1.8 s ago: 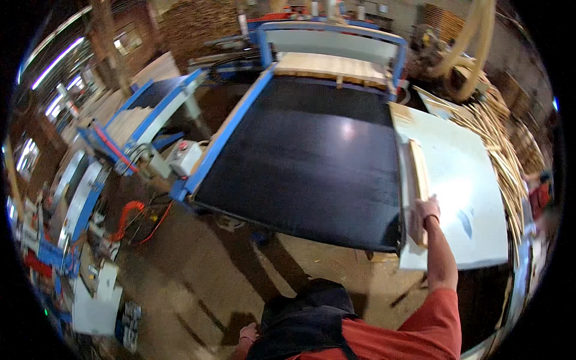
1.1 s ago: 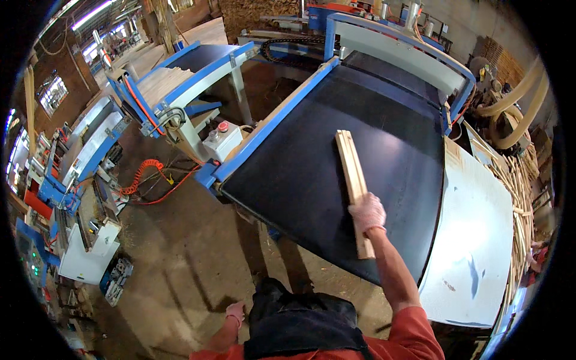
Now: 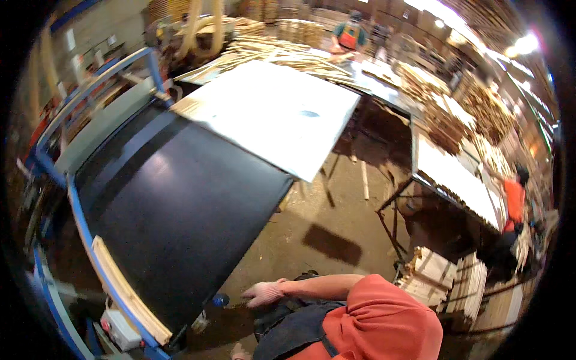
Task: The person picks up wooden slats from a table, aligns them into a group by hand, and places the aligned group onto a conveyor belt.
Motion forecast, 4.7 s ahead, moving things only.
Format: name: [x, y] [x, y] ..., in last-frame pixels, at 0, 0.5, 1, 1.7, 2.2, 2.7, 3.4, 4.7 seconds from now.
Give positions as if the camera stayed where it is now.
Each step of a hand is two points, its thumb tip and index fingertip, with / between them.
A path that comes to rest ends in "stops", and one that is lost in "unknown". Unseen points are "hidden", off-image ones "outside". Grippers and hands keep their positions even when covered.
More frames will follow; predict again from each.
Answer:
wide row of aligned wooden slats: [437, 168] [437, 168] [437, 168] [437, 168] [435, 161] [432, 157] [432, 166] [374, 118]
left hand: [250, 342]/[241, 338] [274, 279]/[272, 284] [316, 230]/[310, 235] [391, 165]/[388, 168] [416, 157]/[410, 159] [414, 153]/[411, 156] [404, 163]/[402, 162] [363, 138]/[354, 139]
right hand: [251, 305]/[244, 298] [378, 268]/[380, 271] [389, 255]/[388, 261] [442, 197]/[447, 205] [449, 197]/[452, 202] [442, 181]/[446, 181] [438, 185]/[436, 191] [401, 124]/[395, 124]

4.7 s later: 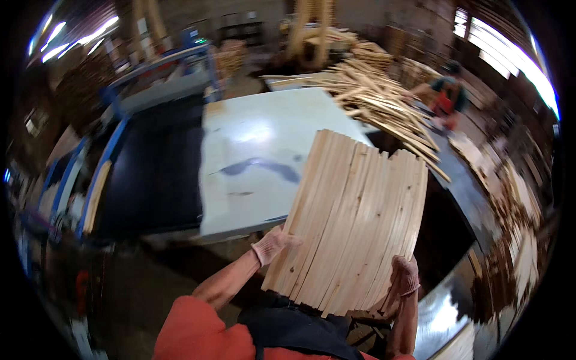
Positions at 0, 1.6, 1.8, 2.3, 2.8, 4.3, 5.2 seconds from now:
wide row of aligned wooden slats: [351, 225] [119, 181] [113, 183] [130, 179] [130, 179] hidden hidden
left hand: [299, 239]/[301, 231] [114, 193]/[103, 191] [108, 197]/[97, 195] [107, 195]/[99, 192] [220, 235]/[228, 231] [409, 236]/[401, 235] [462, 194]/[458, 196]
right hand: [397, 259]/[396, 250] [148, 183]/[157, 180] [138, 186]/[153, 184] [140, 218]/[150, 215] [262, 307]/[266, 305] [412, 284]/[410, 289] [470, 206]/[472, 212]

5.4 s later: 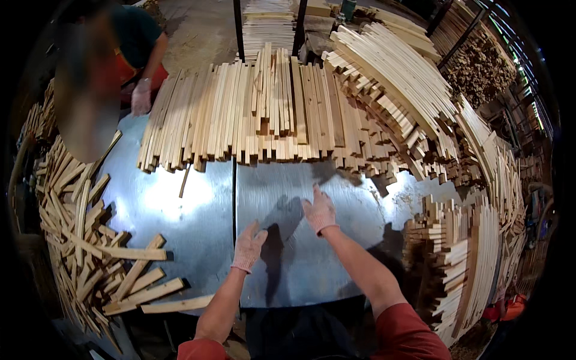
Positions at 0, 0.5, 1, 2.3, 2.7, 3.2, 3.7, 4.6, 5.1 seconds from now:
medium bundle of uneven wooden slats: [276, 92] [276, 92] [275, 90] [348, 221] [454, 275] [446, 287] [447, 285] [454, 262] [465, 250]
left hand: [266, 234]/[256, 222] [260, 142]/[240, 124] [261, 117]/[256, 106] [309, 269]/[301, 256] [434, 321]/[429, 307] [443, 313]/[423, 324] [443, 292]/[427, 297] [444, 298]/[427, 309] [259, 205]/[244, 200]
right hand: [305, 202]/[317, 187] [299, 146]/[310, 130] [296, 133]/[300, 119] [352, 261]/[359, 242] [457, 304]/[457, 289] [462, 301]/[458, 301] [463, 311]/[471, 302] [435, 320]/[458, 299] [320, 238]/[330, 220]

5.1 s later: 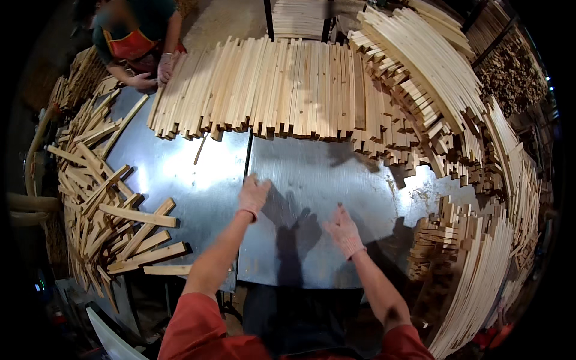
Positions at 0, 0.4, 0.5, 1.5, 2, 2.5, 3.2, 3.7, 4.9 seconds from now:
wide row of knotty wooden slats: [284, 88] [284, 88] [288, 87] [290, 108] [279, 171] [281, 174] [279, 199] [274, 220] outside
left hand: [269, 181]/[255, 175] [239, 135]/[226, 133] [239, 134]/[227, 133] [234, 157]/[225, 164] [221, 237]/[210, 234] [229, 187]/[216, 173] [232, 225]/[230, 216] [225, 244]/[225, 236] outside
right hand: [326, 222]/[340, 204] [332, 148]/[352, 135] [336, 146]/[352, 132] [344, 170]/[348, 154] [332, 248]/[345, 233] [332, 192]/[348, 176] [326, 226]/[337, 216] [326, 243]/[331, 231] outside/[208, 335]

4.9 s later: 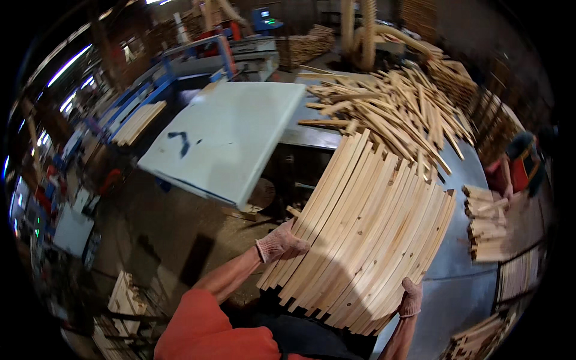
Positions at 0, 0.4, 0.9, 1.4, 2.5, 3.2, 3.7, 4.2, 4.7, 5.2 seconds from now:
wide row of knotty wooden slats: [360, 234] [211, 175] [182, 159] [186, 142] [153, 117] [149, 118] [143, 112] [144, 113] [135, 109] [135, 109]
left hand: [310, 245]/[315, 226] [193, 199]/[201, 189] [180, 169]/[178, 164] [181, 144]/[180, 136] [150, 122]/[151, 115] [151, 123]/[157, 118] [151, 127]/[154, 120] [152, 127]/[154, 119] [143, 125]/[144, 118] [118, 128]/[113, 124]
right hand: [407, 280]/[412, 263] [288, 205]/[298, 195] [240, 172]/[246, 163] [241, 157]/[247, 158] [185, 131]/[189, 128] [173, 123]/[182, 116] [175, 122]/[187, 113] [168, 124]/[175, 116] [173, 126]/[180, 124] [177, 125]/[184, 122]

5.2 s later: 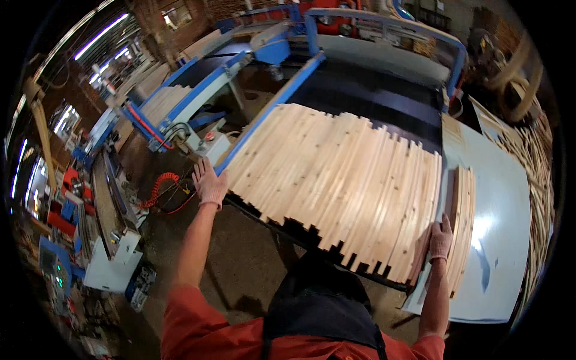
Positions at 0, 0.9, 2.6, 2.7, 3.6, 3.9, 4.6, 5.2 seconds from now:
left hand: [225, 172]/[204, 157] [233, 261]/[242, 260] [270, 333]/[275, 335] [267, 333]/[272, 335] [263, 355]/[265, 353] [261, 352]/[264, 352] [261, 345]/[263, 346] [266, 347]/[265, 344]
right hand: [438, 222]/[443, 214] [410, 250]/[418, 242] [319, 298]/[316, 297] [322, 298]/[319, 297] [312, 309]/[313, 310] [329, 304]/[330, 305] [334, 310]/[331, 308] [328, 312]/[329, 308]

